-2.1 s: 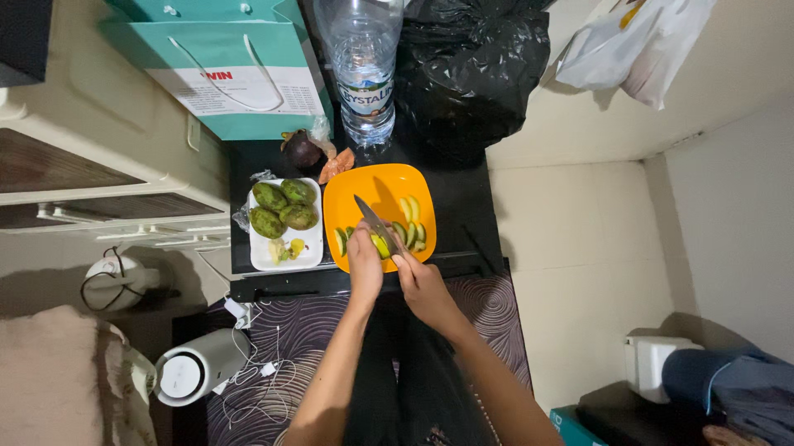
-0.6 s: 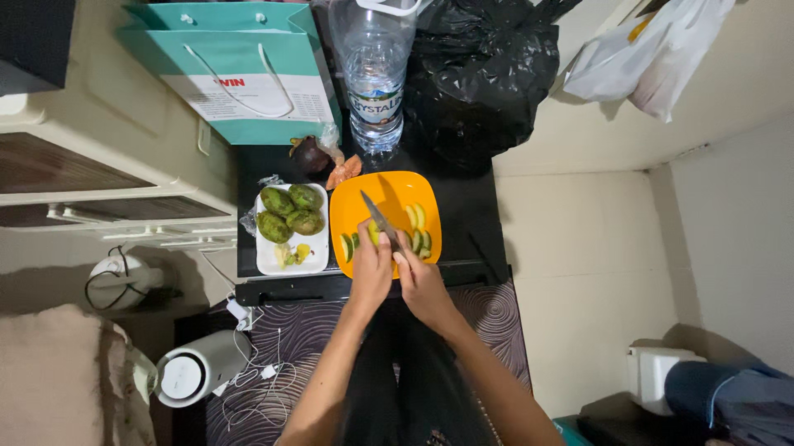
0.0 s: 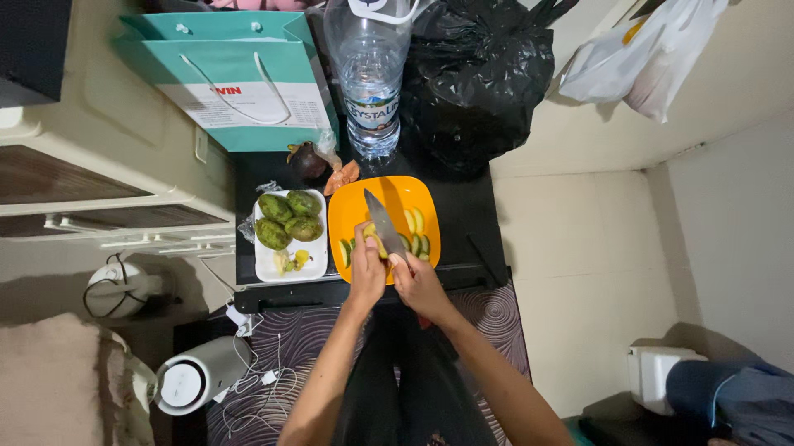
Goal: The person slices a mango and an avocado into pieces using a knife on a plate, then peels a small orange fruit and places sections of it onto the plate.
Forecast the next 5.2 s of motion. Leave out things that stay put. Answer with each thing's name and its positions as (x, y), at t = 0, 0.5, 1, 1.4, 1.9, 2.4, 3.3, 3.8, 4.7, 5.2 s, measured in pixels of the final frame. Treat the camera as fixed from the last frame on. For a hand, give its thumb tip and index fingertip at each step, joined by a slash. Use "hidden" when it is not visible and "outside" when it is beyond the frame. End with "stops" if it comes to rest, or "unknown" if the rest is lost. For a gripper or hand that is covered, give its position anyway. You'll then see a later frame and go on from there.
kitchen knife with red handle: (386, 227) (425, 206) (406, 212) (411, 205) (400, 200) (393, 204) (397, 191) (385, 190) (395, 189) (427, 187)
partly cut green-yellow mango: (376, 240) (393, 230) (387, 234) (387, 230) (387, 233) (384, 230) (338, 229) (349, 232) (373, 222) (384, 218)
thin mango slice: hidden hidden hidden hidden hidden hidden (384, 220) (390, 217) (396, 222) (406, 222)
left hand: (368, 238)/(377, 225) (384, 231)/(388, 221) (381, 232)/(387, 222) (382, 231)/(385, 217) (378, 226)/(387, 219) (371, 216)/(386, 213) (317, 227)/(338, 213) (332, 225)/(352, 216) (356, 213)/(378, 206) (367, 209)/(385, 204)
right hand: (393, 258)/(392, 273) (396, 246)/(411, 214) (398, 232)/(394, 220) (398, 235)/(402, 226) (391, 238)/(399, 228) (387, 248)/(393, 234) (395, 220)/(401, 217) (385, 225)/(399, 219) (403, 220)/(408, 218) (423, 220)/(432, 218)

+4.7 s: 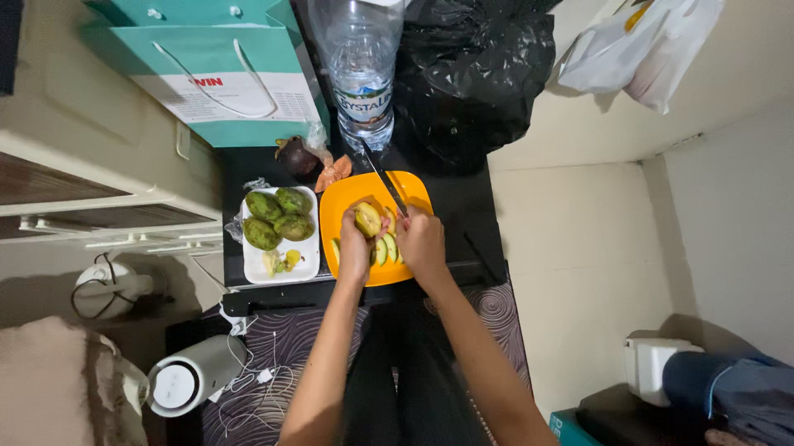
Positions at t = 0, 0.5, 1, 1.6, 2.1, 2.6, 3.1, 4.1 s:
kitchen knife with red handle: (388, 185) (422, 182) (417, 200) (392, 221) (358, 242) (355, 244) (355, 233) (359, 233)
partly cut green-yellow mango: (367, 219) (378, 215) (372, 220) (353, 242) (346, 235) (353, 232) stops
left hand: (349, 210)/(371, 203) (360, 206)/(379, 200) (353, 217)/(375, 203) (330, 236)/(356, 224) (325, 225)/(348, 215) (331, 224)/(351, 212) (339, 221)/(356, 218) (337, 225)/(365, 223)
right hand: (398, 217)/(403, 214) (418, 217)/(427, 214) (428, 230)/(419, 248) (370, 269)/(376, 239) (378, 280)/(375, 249) (372, 279)/(372, 242) (372, 262)/(369, 227) (385, 260)/(377, 234)

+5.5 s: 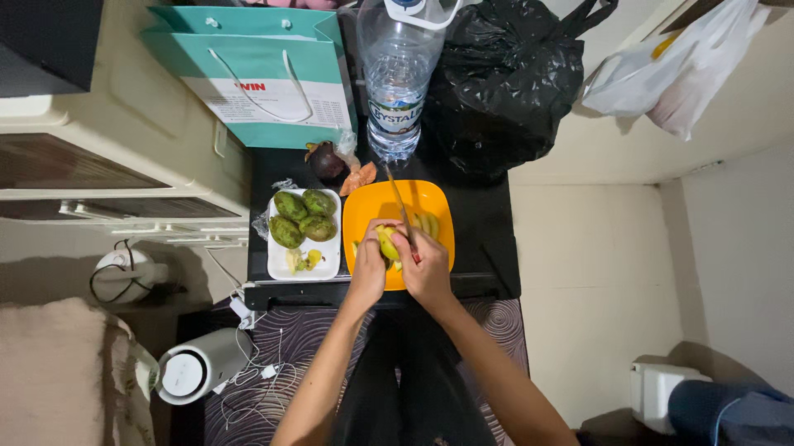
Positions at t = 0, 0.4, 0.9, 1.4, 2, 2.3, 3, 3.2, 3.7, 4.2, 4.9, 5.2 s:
kitchen knife with red handle: (402, 211) (412, 206) (401, 206) (406, 208) (417, 206) (422, 203) (409, 200) (424, 194) (419, 197) (417, 199) (397, 216) (391, 226)
partly cut green-yellow mango: (388, 242) (391, 245) (390, 230) (390, 230) (393, 232) (396, 234) (396, 229) (399, 227) (402, 226) (405, 230) (402, 216) (403, 222)
left hand: (374, 233)/(397, 228) (377, 235)/(397, 227) (397, 229)/(394, 222) (388, 232)/(390, 222) (390, 232)/(393, 222) (392, 230)/(396, 222) (400, 230)/(397, 215) (399, 228)/(399, 215) (397, 222)/(401, 216) (400, 224)/(405, 219) (387, 210)/(404, 202) (394, 210)/(411, 212)
right hand: (396, 237)/(395, 231) (399, 234)/(393, 244) (401, 233)/(406, 224) (400, 237)/(399, 227) (403, 237)/(394, 233) (405, 237)/(396, 232) (405, 224)/(402, 227) (412, 219)/(408, 228) (410, 234)/(409, 225) (412, 236)/(406, 240) (418, 252)/(422, 218) (411, 260)/(422, 222)

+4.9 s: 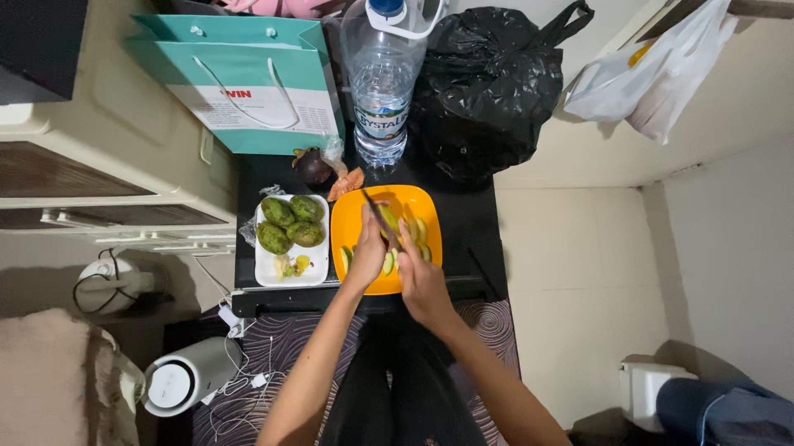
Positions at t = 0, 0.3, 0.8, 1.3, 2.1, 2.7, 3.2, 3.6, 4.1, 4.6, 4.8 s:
kitchen knife with red handle: (381, 219) (376, 230) (378, 224) (380, 218) (373, 225) (372, 225) (366, 227) (387, 221) (389, 216) (392, 207) (394, 209)
left hand: (371, 214)/(389, 205) (378, 214)/(396, 215) (381, 220)/(394, 217) (377, 219)/(387, 206) (378, 219)/(393, 224) (374, 218)/(391, 230) (367, 218)/(385, 231) (372, 223)/(389, 216) (380, 222)/(385, 216) (391, 230)/(379, 219) (398, 238)/(378, 221)

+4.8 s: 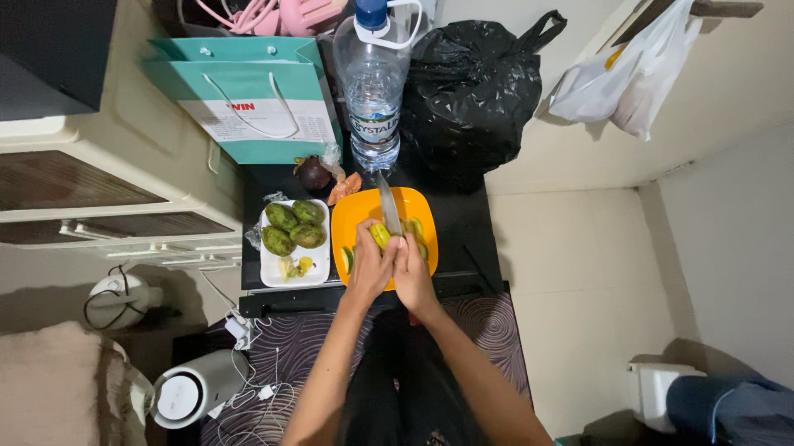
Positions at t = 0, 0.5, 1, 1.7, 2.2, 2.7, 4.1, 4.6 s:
kitchen knife with red handle: (391, 211) (368, 222) (385, 215) (405, 210) (407, 206) (408, 201) (381, 224) (377, 222)
left hand: (395, 238)/(376, 223) (373, 236)/(382, 228) (388, 233)/(385, 221) (376, 225)/(391, 212) (367, 219)/(393, 214) (363, 233)/(384, 208) (372, 234)/(375, 232) (372, 230)/(374, 232)
right hand: (400, 239)/(400, 229) (387, 248)/(394, 218) (399, 247)/(399, 232) (417, 237)/(405, 229) (403, 254)/(407, 218) (387, 242)/(388, 240) (393, 255)/(392, 236) (386, 246)/(391, 226)

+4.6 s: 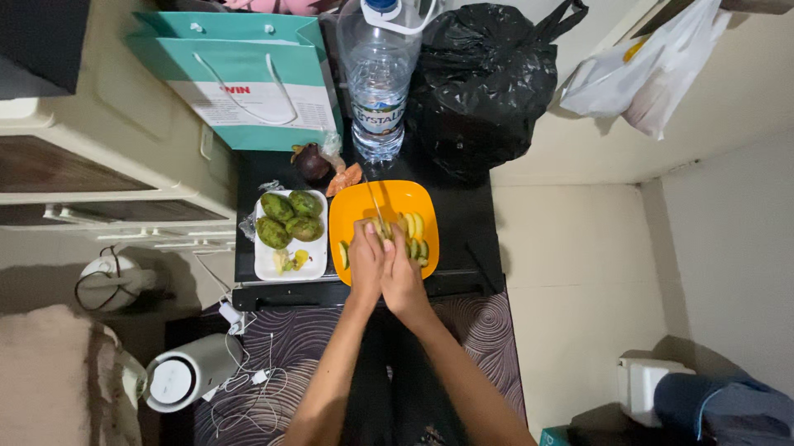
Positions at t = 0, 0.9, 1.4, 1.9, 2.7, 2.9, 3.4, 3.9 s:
kitchen knife with red handle: (378, 216) (375, 220) (375, 225) (378, 222) (380, 211) (380, 207) (394, 196) (357, 213)
right hand: (387, 242)/(392, 220) (387, 253)/(396, 225) (388, 261)/(396, 232) (388, 250)/(393, 223) (389, 242)/(394, 219) (391, 237)/(393, 214) (389, 229)/(395, 219) (376, 247)/(379, 233)

